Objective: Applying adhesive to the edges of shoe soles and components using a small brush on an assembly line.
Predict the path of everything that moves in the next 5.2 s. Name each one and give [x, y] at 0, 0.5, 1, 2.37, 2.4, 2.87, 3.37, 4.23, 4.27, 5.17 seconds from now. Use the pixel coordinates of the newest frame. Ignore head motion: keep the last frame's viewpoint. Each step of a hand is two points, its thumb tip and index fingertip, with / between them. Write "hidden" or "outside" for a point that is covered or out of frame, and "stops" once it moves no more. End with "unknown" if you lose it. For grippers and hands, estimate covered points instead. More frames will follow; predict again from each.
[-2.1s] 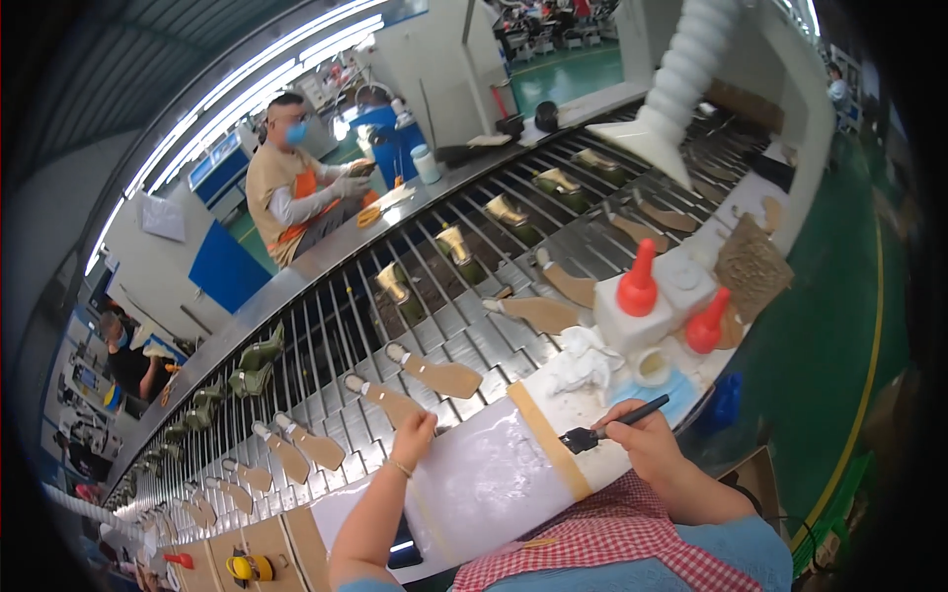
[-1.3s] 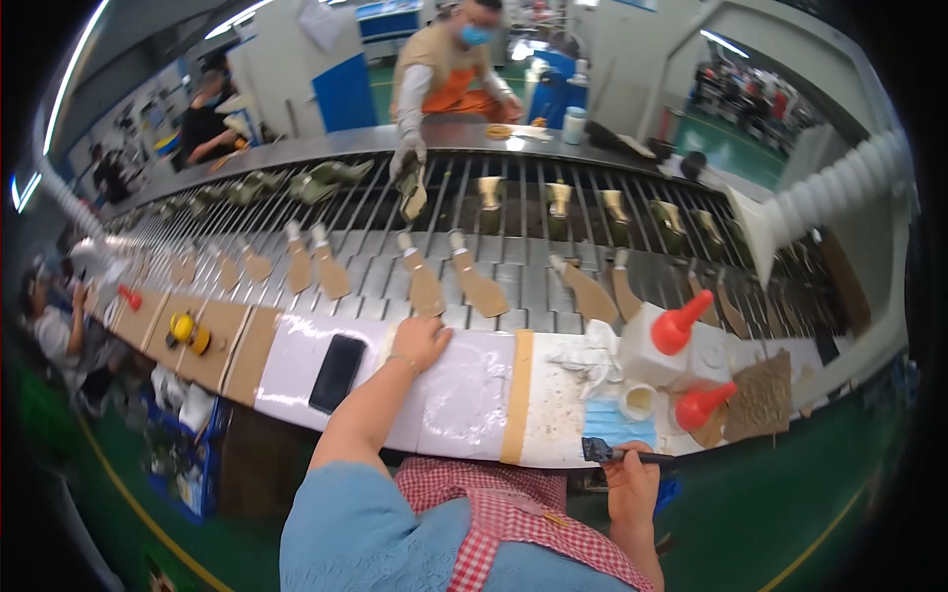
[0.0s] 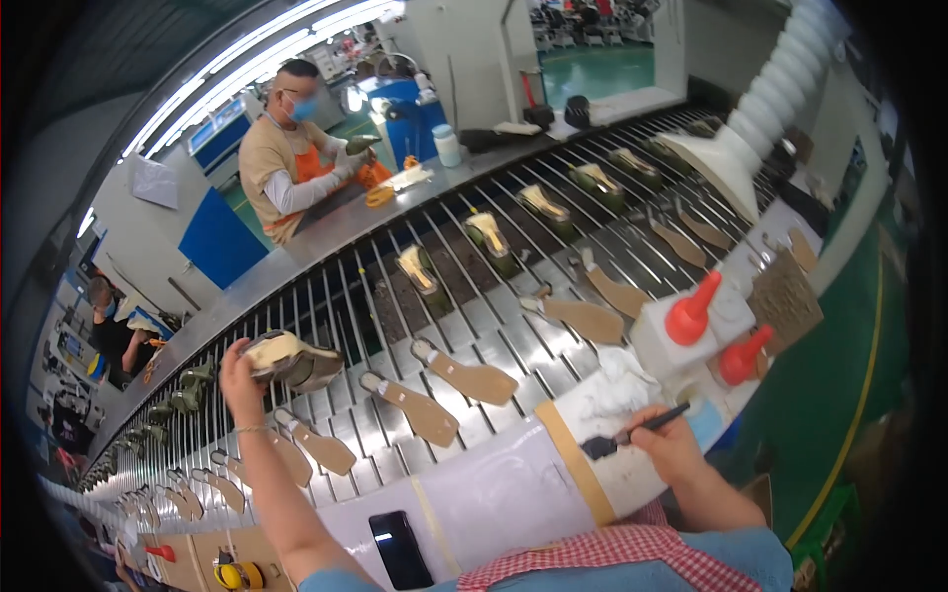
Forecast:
black glue brush: [634, 431] [721, 384] [702, 383] [646, 539] [645, 540] [638, 560] [657, 523] [632, 567] [632, 567] [714, 416]
green and silver shoe: [292, 361] [474, 516] [503, 525] [586, 554] [586, 555] [580, 557] [521, 546] outside outside [561, 583]
left hand: [247, 357]/[249, 341] [413, 452]/[419, 452] [494, 509]/[488, 490] [588, 542]/[554, 511] [588, 543]/[553, 513] [586, 546]/[549, 514] [526, 556]/[514, 506] outside/[582, 547] outside/[582, 548] [541, 583]/[552, 545]
right hand: [632, 434]/[634, 422] [714, 393]/[722, 379] [698, 394]/[702, 383] [632, 554]/[631, 539] [630, 554]/[629, 540] [622, 577]/[624, 563] [663, 529]/[655, 515] [615, 578]/[619, 566] [617, 579]/[620, 566] [702, 426]/[710, 414]

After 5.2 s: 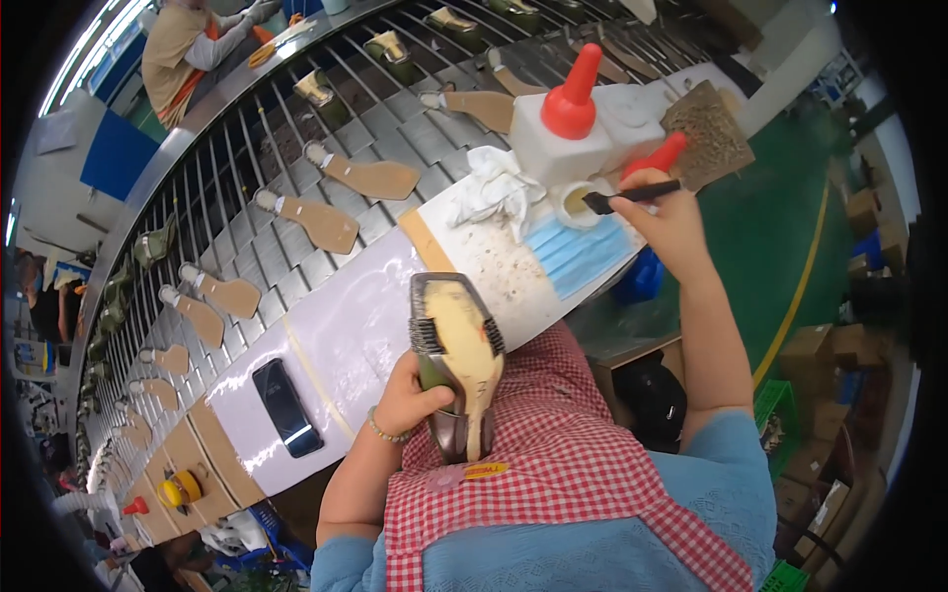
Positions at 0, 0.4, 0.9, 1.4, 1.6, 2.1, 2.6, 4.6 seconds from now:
black glue brush: [633, 194] [611, 198] [607, 199] [552, 372] [531, 396] [539, 429] [540, 400] [465, 320]
green and silver shoe: [458, 363] [440, 360] [415, 361] [435, 362] [435, 373] [438, 381] [406, 371] [305, 359]
left hand: [451, 393]/[462, 349] [427, 387]/[435, 345] [390, 368]/[411, 331] [415, 347]/[434, 320] [418, 357]/[432, 327] [423, 367]/[437, 336] [391, 357]/[406, 326] [312, 380]/[303, 343]
right hand: [618, 203]/[627, 193] [604, 206]/[610, 196] [633, 197]/[621, 204] [544, 387]/[539, 359] [517, 422]/[512, 404] [520, 452]/[517, 434] [524, 426]/[519, 407] [449, 340]/[448, 320]

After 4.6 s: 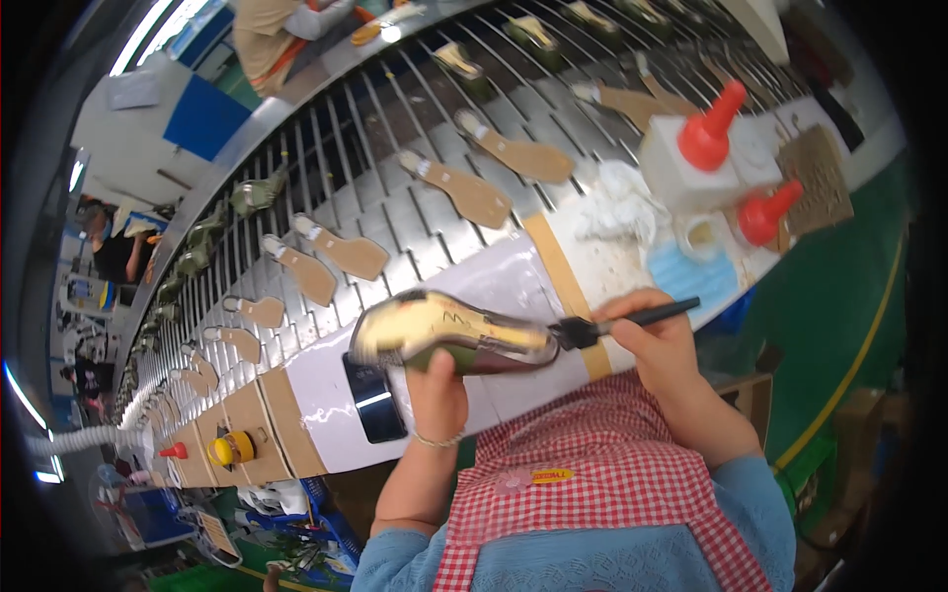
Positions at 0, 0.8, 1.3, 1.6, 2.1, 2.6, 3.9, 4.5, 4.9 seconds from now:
black glue brush: [625, 318] [613, 246] [600, 212] [597, 209] [648, 243] [734, 239] [714, 245] [598, 429] [589, 454]
green and silver shoe: [452, 333] [348, 118] [369, 114] stops
green and silver shoe: [258, 194] [258, 194] [262, 179] [274, 190] [271, 165] [459, 333] [476, 383] [521, 399] [522, 401]
left hand: [448, 356]/[437, 317] [348, 131]/[342, 110] [260, 172]/[273, 171] [276, 186]/[285, 193] [245, 197]/[251, 197] [469, 304]/[456, 252] [500, 370]/[463, 331] [537, 395]/[499, 367] [538, 398]/[500, 368]
right hand: [607, 335]/[608, 316] [605, 253]/[611, 240] [590, 217]/[600, 209] [589, 211]/[600, 208] [637, 250]/[645, 231] [724, 247]/[736, 234] [742, 246]/[730, 250] [575, 448]/[578, 423] [562, 468]/[565, 451]

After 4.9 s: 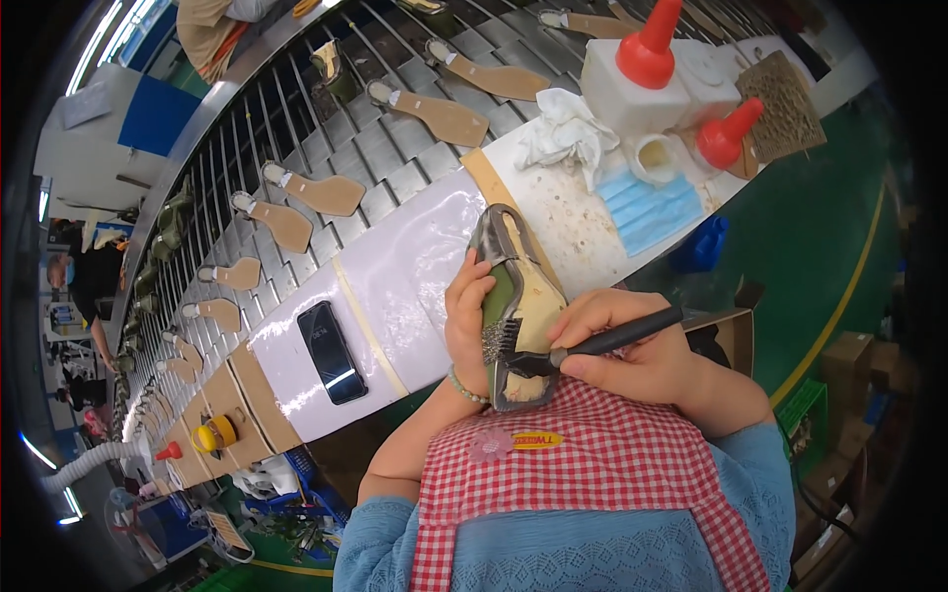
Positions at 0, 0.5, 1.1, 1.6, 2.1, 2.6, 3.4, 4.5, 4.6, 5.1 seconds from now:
black glue brush: [597, 343] [609, 332] [591, 297] [598, 303] [698, 188] [686, 167] [656, 286] [560, 392] [557, 404] [595, 315]
green and silver shoe: [517, 308] [499, 309] [500, 322] [508, 331] [489, 325] [455, 322] [485, 319] [487, 344] [484, 344] [384, 322]
left hand: [531, 309]/[490, 277] [499, 309]/[459, 266] [464, 373]/[519, 292] [470, 381]/[527, 301] [454, 365]/[502, 307] [406, 340]/[464, 301] [424, 295]/[505, 288] [438, 328]/[505, 308] [437, 326]/[504, 310] [422, 358]/[390, 284]
right hand: [571, 363]/[571, 342] [599, 350]/[601, 322] [566, 313]/[567, 285] [570, 330]/[571, 307] [678, 200]/[686, 188] [675, 173]/[680, 164] [664, 295]/[651, 272] [532, 419]/[532, 394] [526, 423]/[527, 401] [584, 333]/[585, 299]

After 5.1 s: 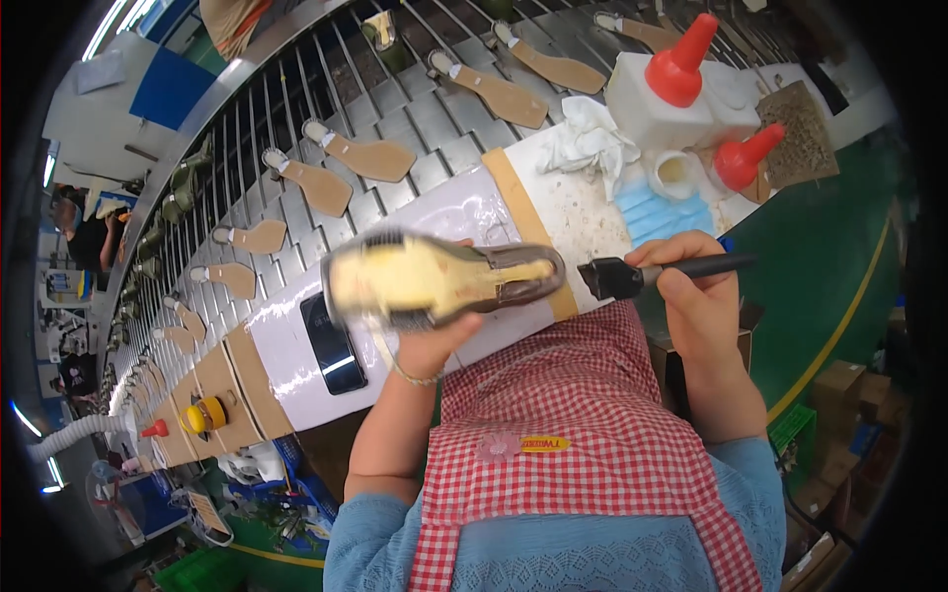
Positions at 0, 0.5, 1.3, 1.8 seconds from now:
black glue brush: [667, 271] [582, 277] [577, 288] [605, 258]
green and silver shoe: [441, 280] [464, 338] [466, 343] [411, 275]
left hand: [483, 317]/[447, 244] [513, 373]/[443, 306] [514, 379]/[439, 317] [385, 300]/[395, 255]
right hand: [657, 287]/[657, 257] [566, 289]/[567, 273] [551, 303]/[555, 294] [588, 270]/[590, 251]

